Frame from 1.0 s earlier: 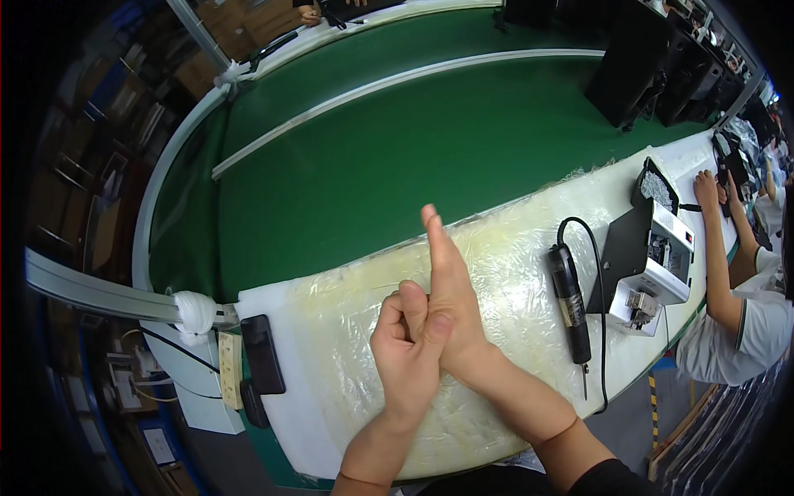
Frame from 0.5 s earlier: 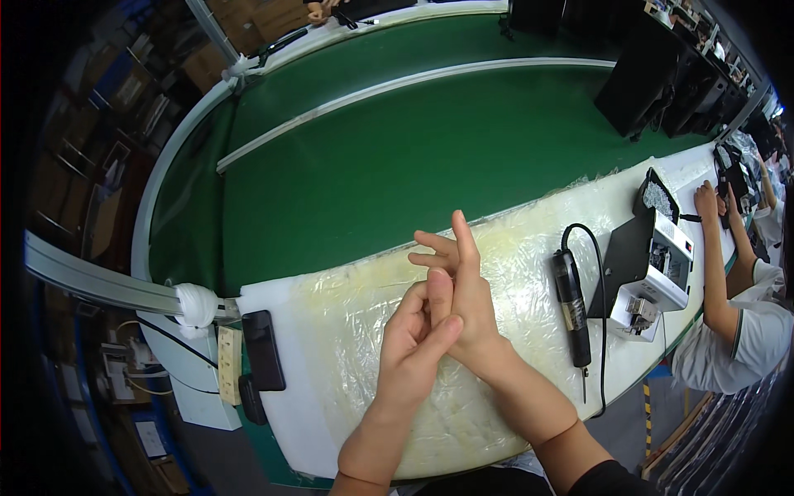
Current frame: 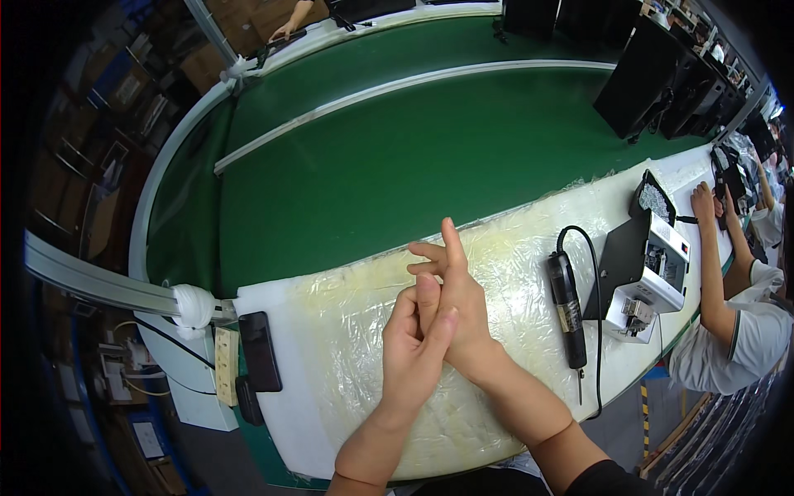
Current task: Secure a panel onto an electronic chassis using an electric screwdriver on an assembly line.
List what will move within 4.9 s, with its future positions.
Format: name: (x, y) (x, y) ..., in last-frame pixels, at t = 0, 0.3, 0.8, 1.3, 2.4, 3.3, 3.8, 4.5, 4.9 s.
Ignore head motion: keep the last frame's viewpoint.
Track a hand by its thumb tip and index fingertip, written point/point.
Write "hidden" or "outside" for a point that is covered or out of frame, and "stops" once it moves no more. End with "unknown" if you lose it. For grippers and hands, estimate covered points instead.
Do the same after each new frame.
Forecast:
left hand: (449, 312)/(442, 288) (450, 317)/(443, 277) (439, 315)/(440, 282) (444, 339)/(439, 282) (424, 323)/(437, 290) (426, 310)/(437, 280) (429, 311)/(435, 283) (452, 323)/(441, 283) (449, 338)/(442, 282)
right hand: (414, 279)/(444, 222) (425, 278)/(440, 223) (420, 285)/(436, 232) (423, 279)/(443, 227) (421, 276)/(417, 241) (418, 291)/(415, 239) (415, 292)/(413, 243) (421, 276)/(426, 239) (423, 276)/(427, 238)

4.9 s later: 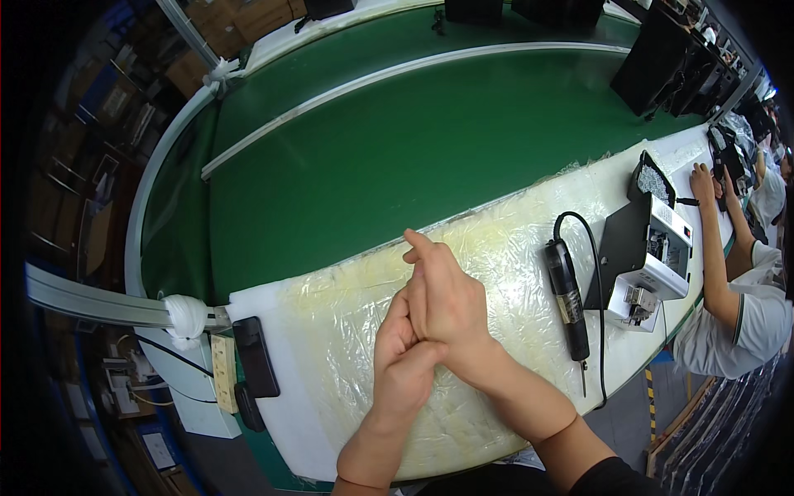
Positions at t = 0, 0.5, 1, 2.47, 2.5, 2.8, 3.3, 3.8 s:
black speaker cabinet: (329, 7) (329, 7) (329, 7) (329, 7) (329, 7) (329, 7) (447, 17) (516, 69)
left hand: (442, 338)/(433, 278) (440, 332)/(429, 277) (430, 342)/(437, 290) (444, 331)/(424, 292) (439, 329)/(422, 292) (377, 294)/(409, 294) outside (543, 2)/(495, 2)
right hand: (412, 272)/(413, 233) (414, 276)/(409, 236) (421, 288)/(413, 249) (393, 296)/(407, 246) (391, 297)/(403, 252) (388, 285)/(394, 251) (435, 248)/(449, 204) (502, 213)/(507, 188)

